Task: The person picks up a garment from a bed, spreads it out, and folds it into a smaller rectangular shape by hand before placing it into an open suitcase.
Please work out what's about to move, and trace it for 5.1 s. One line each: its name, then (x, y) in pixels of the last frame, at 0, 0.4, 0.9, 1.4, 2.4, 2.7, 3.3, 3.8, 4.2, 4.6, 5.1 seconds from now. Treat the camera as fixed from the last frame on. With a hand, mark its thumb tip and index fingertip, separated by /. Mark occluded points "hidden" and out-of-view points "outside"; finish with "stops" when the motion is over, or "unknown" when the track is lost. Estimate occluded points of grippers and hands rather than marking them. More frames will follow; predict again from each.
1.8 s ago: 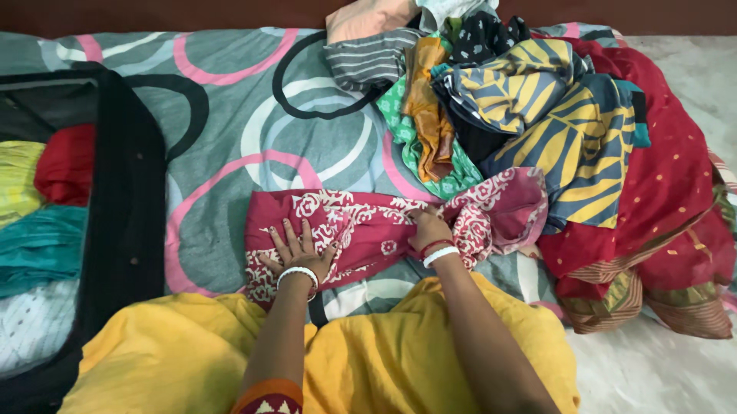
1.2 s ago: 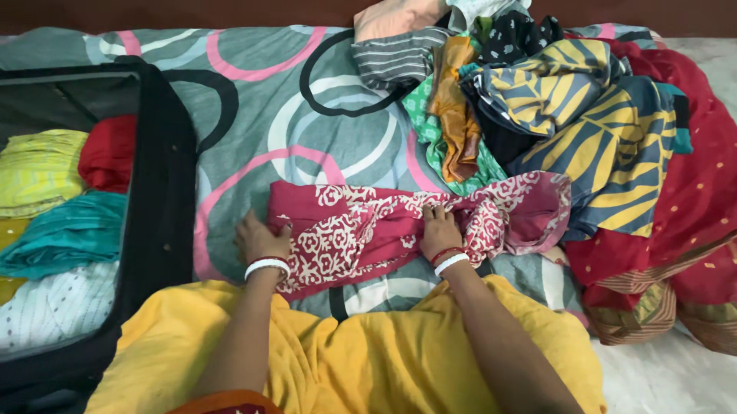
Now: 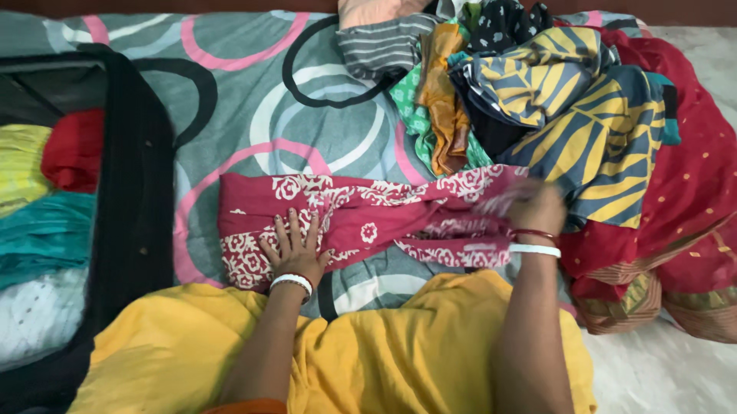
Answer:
right hand: (510, 200)/(510, 192) (459, 205)/(468, 195) (503, 203)/(507, 206) (464, 210)/(471, 207) (505, 202)/(512, 191) (452, 186)/(449, 165) (476, 183)/(479, 176) (503, 171)/(501, 163) (517, 172)/(520, 160) (529, 174)/(542, 176) (445, 203)/(453, 186)

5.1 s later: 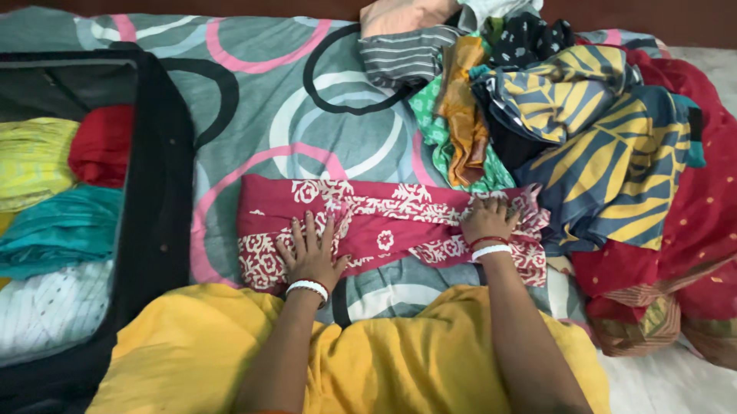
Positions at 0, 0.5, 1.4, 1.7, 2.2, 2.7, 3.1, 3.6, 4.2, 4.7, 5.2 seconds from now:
maroon garment with white floral print: (389, 228) (394, 227) (404, 227) (404, 227) (409, 228) (427, 229) (433, 226) (434, 227) (407, 228) (410, 231) (410, 235)
left hand: (348, 255)/(328, 213) (268, 218)/(239, 214) (279, 230)/(259, 235) (279, 232)/(259, 237) (298, 223)/(268, 220) (381, 223)/(370, 207) (357, 227)/(340, 213) (373, 235)/(356, 231) (341, 228)/(304, 194) (359, 240)/(343, 205) (360, 244)/(348, 211)
right hand: (463, 214)/(472, 197) (325, 217)/(338, 222) (313, 221)/(321, 192) (315, 221)/(326, 192) (324, 225)/(331, 200) (397, 205)/(395, 206) (403, 210)/(411, 208) (401, 212)/(408, 202) (375, 217)/(387, 207) (379, 223)/(399, 196) (355, 219)/(352, 194)

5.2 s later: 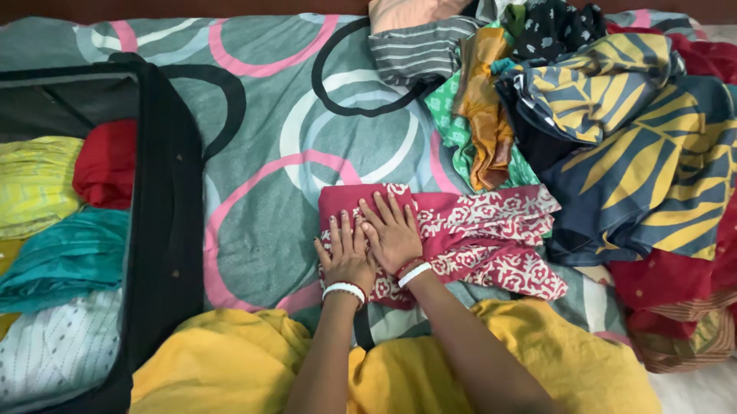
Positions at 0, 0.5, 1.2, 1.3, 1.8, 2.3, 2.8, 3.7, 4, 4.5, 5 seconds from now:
maroon garment with white floral print: (424, 241) (427, 250) (423, 245) (415, 247) (422, 243) (428, 242) (386, 242) (381, 242) (377, 238) stops
left hand: (372, 252)/(358, 217) (372, 255)/(354, 220) (356, 248)/(341, 220) (339, 238)/(320, 224) (353, 240)/(316, 230) (356, 242)/(317, 219) (311, 243)/(268, 223) (371, 256)/(356, 220) stops
right hand: (366, 227)/(362, 200) (376, 236)/(376, 202) (393, 242)/(398, 210) (411, 240)/(416, 211) (424, 243)/(426, 217) (426, 249)/(426, 217) (399, 248)/(404, 218) (474, 270)/(483, 243) (479, 229)/(484, 217) (481, 209)/(485, 211) (482, 217)/(498, 207)

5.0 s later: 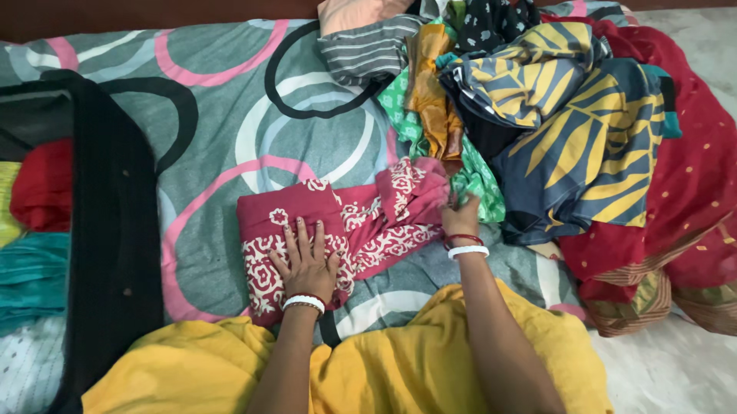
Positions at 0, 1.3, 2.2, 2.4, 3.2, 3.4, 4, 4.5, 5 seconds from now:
maroon garment with white floral print: (341, 235) (347, 235) (348, 236) (347, 234) (344, 233) (322, 233) (361, 221) (369, 227) (371, 232)
left hand: (336, 255)/(318, 221) (338, 253)/(320, 221) (335, 247)/(316, 217) (287, 227)/(262, 210) (269, 235)/(251, 241) (250, 232)/(225, 236) (366, 233)/(358, 208) (338, 232)/(319, 230) (336, 236)/(330, 245)
right hand: (444, 204)/(458, 194) (453, 193)/(449, 178) (395, 207)/(409, 182) (355, 226)/(359, 196) (338, 237)/(345, 207) (322, 244)/(331, 211) (389, 188)/(383, 195) (391, 207)/(407, 203) (396, 208)/(399, 211)

